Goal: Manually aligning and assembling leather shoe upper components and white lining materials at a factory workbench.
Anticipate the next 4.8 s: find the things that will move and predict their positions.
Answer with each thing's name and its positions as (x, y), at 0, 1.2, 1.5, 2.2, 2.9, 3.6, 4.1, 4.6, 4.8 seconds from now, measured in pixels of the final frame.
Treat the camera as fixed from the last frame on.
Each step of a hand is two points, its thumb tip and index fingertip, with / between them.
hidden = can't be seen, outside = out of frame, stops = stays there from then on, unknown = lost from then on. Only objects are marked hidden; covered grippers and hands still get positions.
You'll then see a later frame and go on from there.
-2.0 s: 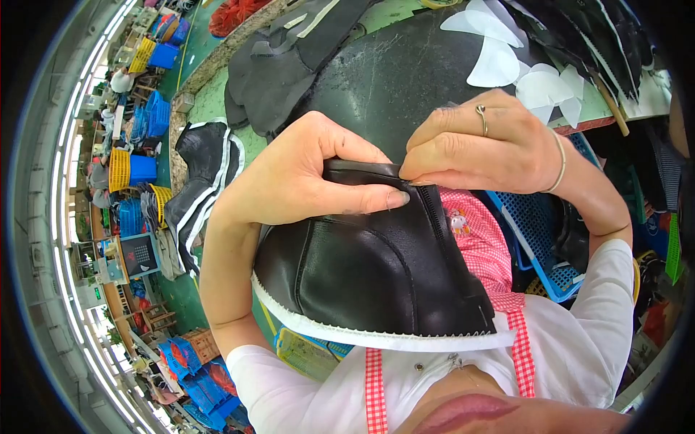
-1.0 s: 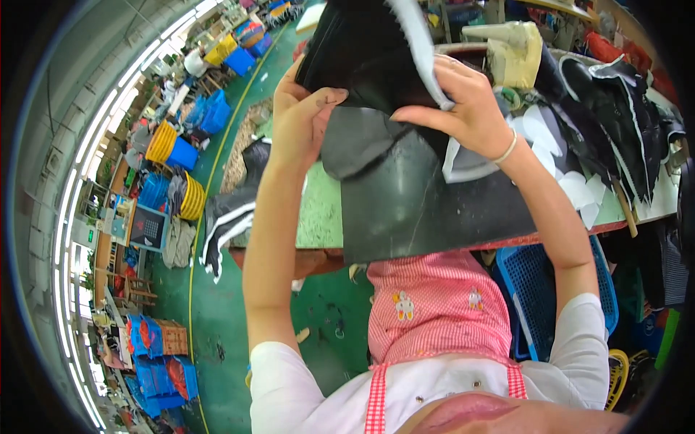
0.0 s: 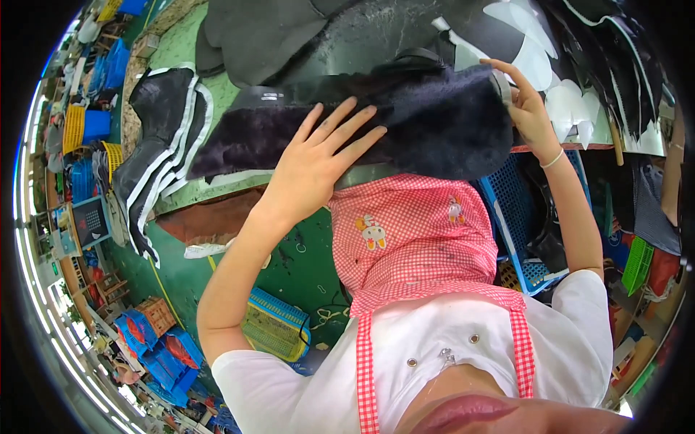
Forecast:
black fur-lined boot upper: (375, 125) (385, 123) (395, 114) (397, 114) (379, 121) (401, 121) (431, 175) (340, 59) (341, 65)
left hand: (330, 160)/(382, 128) (370, 59)/(366, 54) (367, 62)/(355, 60) (369, 52)/(374, 27) (353, 200)/(385, 150) (383, 149)/(370, 39) (370, 123)/(376, 148) outside/(216, 42) outside/(243, 10)
right hand: (495, 103)/(488, 64) (470, 141)/(462, 123) (471, 115)/(464, 94) (467, 109)/(469, 94) (430, 129)/(430, 63) (472, 115)/(472, 102) (574, 92)/(496, 64) (441, 53)/(387, 63) (467, 57)/(415, 80)

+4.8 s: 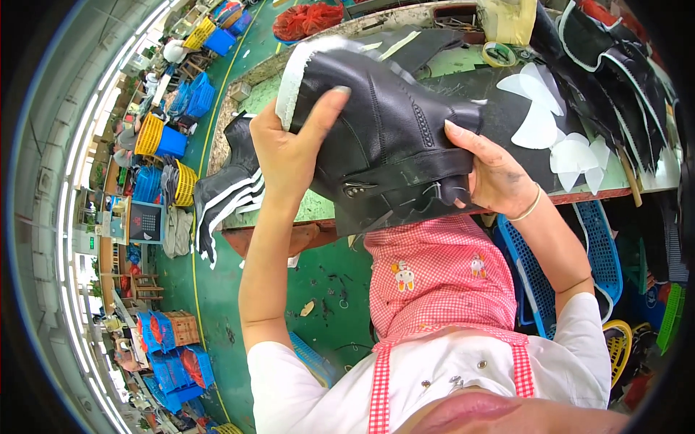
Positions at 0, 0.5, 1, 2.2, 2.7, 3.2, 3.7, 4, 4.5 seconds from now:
black fur-lined boot upper: (380, 130) (379, 149) (416, 121) (435, 177) (433, 202) (422, 209) (439, 193) (442, 197) (402, 139)
left hand: (332, 83)/(329, 92) (322, 86)/(335, 85) (404, 139)/(383, 84) (403, 181)/(399, 165) (415, 198)/(401, 189) (416, 195)/(395, 190) (354, 201)/(346, 190) (339, 186)/(347, 169) (406, 179)/(404, 173)
right hand: (453, 122)/(423, 140) (463, 90)/(473, 145) (485, 87)/(485, 130) (492, 187)/(510, 171) (484, 193)/(480, 175) (464, 185)/(452, 165) (496, 179)/(495, 159) (507, 197)/(507, 181) (425, 223)/(414, 215)

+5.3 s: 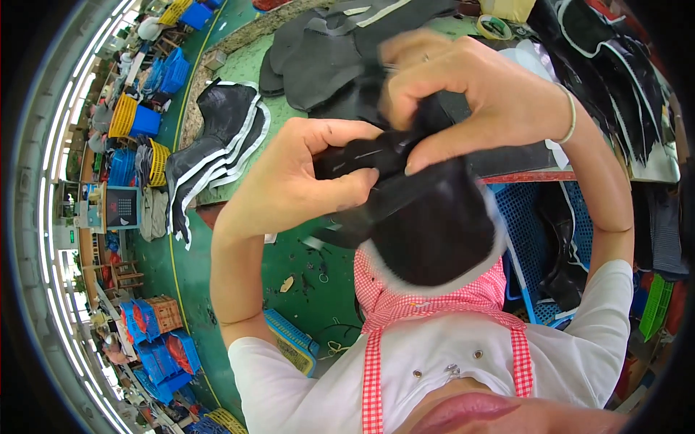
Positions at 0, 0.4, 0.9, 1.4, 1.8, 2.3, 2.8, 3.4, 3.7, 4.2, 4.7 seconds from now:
black fur-lined boot upper: (413, 201) (403, 182) (413, 192) (408, 206) (403, 210) (401, 193) (395, 185) (438, 148) (401, 81) (397, 81) (409, 103)
left hand: (373, 186)/(388, 159) (396, 172)/(383, 144) (404, 165)/(395, 164) (394, 194)/(391, 191) (389, 183)/(390, 175) (389, 165)/(380, 163) (280, 103)/(305, 125) (403, 130)/(387, 113) (365, 68)/(358, 55) (380, 11)/(374, 5) (266, 42)/(276, 31)
right hand: (433, 158)/(423, 124) (420, 147)/(417, 120) (440, 173)/(443, 162) (441, 201)/(444, 190) (436, 196)/(441, 184) (417, 173)/(425, 151) (455, 135)/(478, 126) (455, 46)/(456, 72) (554, 128)/(454, 77) (446, 34)/(428, 29) (487, 125)/(479, 93)

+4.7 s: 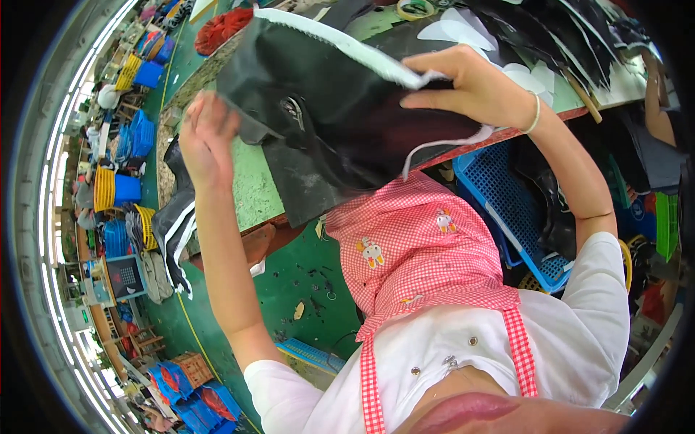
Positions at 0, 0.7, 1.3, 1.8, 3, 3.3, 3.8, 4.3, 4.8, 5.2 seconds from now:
black fur-lined boot upper: (342, 109) (472, 245) (557, 194) (557, 194) (557, 194) (557, 194) hidden hidden hidden hidden
black white-edged leather upper: (177, 206) (177, 206) (177, 206) (177, 206) (177, 206) (177, 206) (184, 195) (165, 184) (349, 120) (368, 122)
white notched heel stiffener: hidden hidden hidden (502, 91) (526, 60) (567, 48) (469, 99) (469, 56) (425, 32) (336, 139)
left hand: (200, 95)/(208, 81) (462, 189)/(456, 191) (489, 124)/(489, 122) (501, 150)/(519, 132) (496, 153)/(508, 144) (513, 157)/(524, 140) (218, 176)/(207, 173) (173, 87)/(178, 89) (376, 197)/(373, 159) (293, 144)/(298, 152)
right hand: (413, 105)/(398, 77) (555, 202)/(552, 184) (589, 153)/(590, 148) (500, 103)/(502, 87) (541, 50)/(533, 55) (592, 49)/(585, 40) (483, 61)/(471, 54) (502, 58)/(482, 49) (472, 48)/(447, 41) (356, 114)/(354, 121)

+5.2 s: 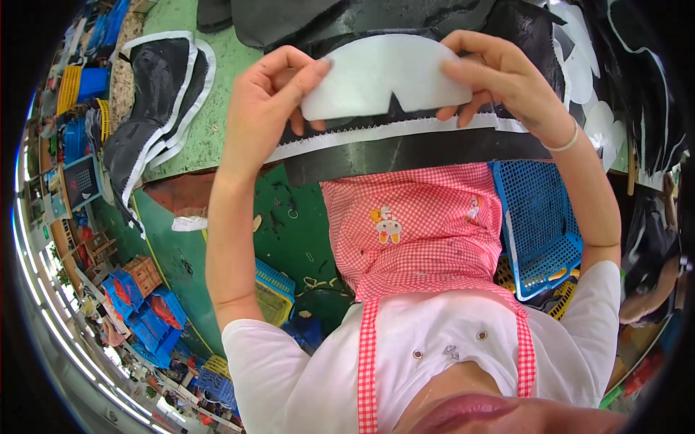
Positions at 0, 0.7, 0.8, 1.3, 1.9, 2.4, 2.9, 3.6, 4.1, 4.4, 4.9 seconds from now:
black white-edged leather upper: (456, 81) (453, 59) (448, 47) (458, 57) (517, 66) stops
white notched heel stiffener: (388, 74) (381, 100) (373, 87) (388, 94) (370, 28) stops
white crescent toe stiffener: (578, 79) (578, 79) (578, 79) (578, 79) (578, 79) (608, 73) (575, 85) (574, 48) (556, 51) stops
white crescent toe stiffener: hidden hidden hidden hidden (554, 19) (554, 19) (558, 25) (574, 22) (574, 19) (573, 17) (605, 57)
white crescent stiffener pieces: (576, 31) (576, 31) (576, 31) (576, 31) (576, 31) (576, 31) (568, 22) (589, 25) (582, 21) (577, 19) (565, 13)
left hand: (325, 65)/(327, 77) (369, 136)/(382, 90) (369, 125)/(379, 73) (341, 120)/(369, 105) (504, 68)/(559, 73) (537, 33)/(563, 31) (563, 76)/(577, 65) (560, 79)/(575, 71) (565, 82)/(572, 62) (620, 77)/(590, 61) (615, 22)/(609, 27)
right hand: (450, 66)/(430, 66) (399, 121)/(398, 99) (396, 104)/(400, 79) (416, 124)/(391, 111) (576, 69)/(587, 43) (620, 86)/(617, 81) (584, 48)/(598, 46) (594, 36)/(594, 35) unknown

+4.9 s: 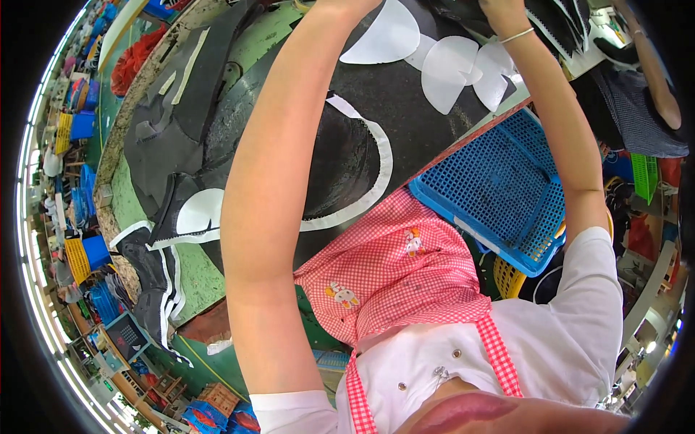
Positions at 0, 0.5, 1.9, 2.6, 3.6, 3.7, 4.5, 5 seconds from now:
black white-edged leather upper: (320, 168) (320, 168) (320, 168) (320, 168) (236, 114) (291, 74) (342, 246) (376, 277)
white notched heel stiffener: (202, 212) (202, 212) (202, 212) (202, 212) (271, 219) hidden hidden hidden
white crescent toe stiffener: (424, 1) (480, 13) (358, 157) (359, 154) hidden hidden hidden hidden
grey boot lining with tape strip: (172, 114) (172, 114) (172, 114) (172, 114) (172, 114) (172, 114) (204, 188) (243, 221)
left hand: outside (317, 2)/outside (332, 206)/(319, 177) (372, 234)/(362, 170) (117, 165)/(126, 118) (141, 126)/(160, 94) (232, 185)/(229, 154) (290, 254)/(284, 238)
right hand: outside outside (355, 120)/(369, 97) (366, 145)/(343, 118) (320, 24)/(298, 27) outside (284, 200)/(283, 199) (304, 247)/(269, 239)

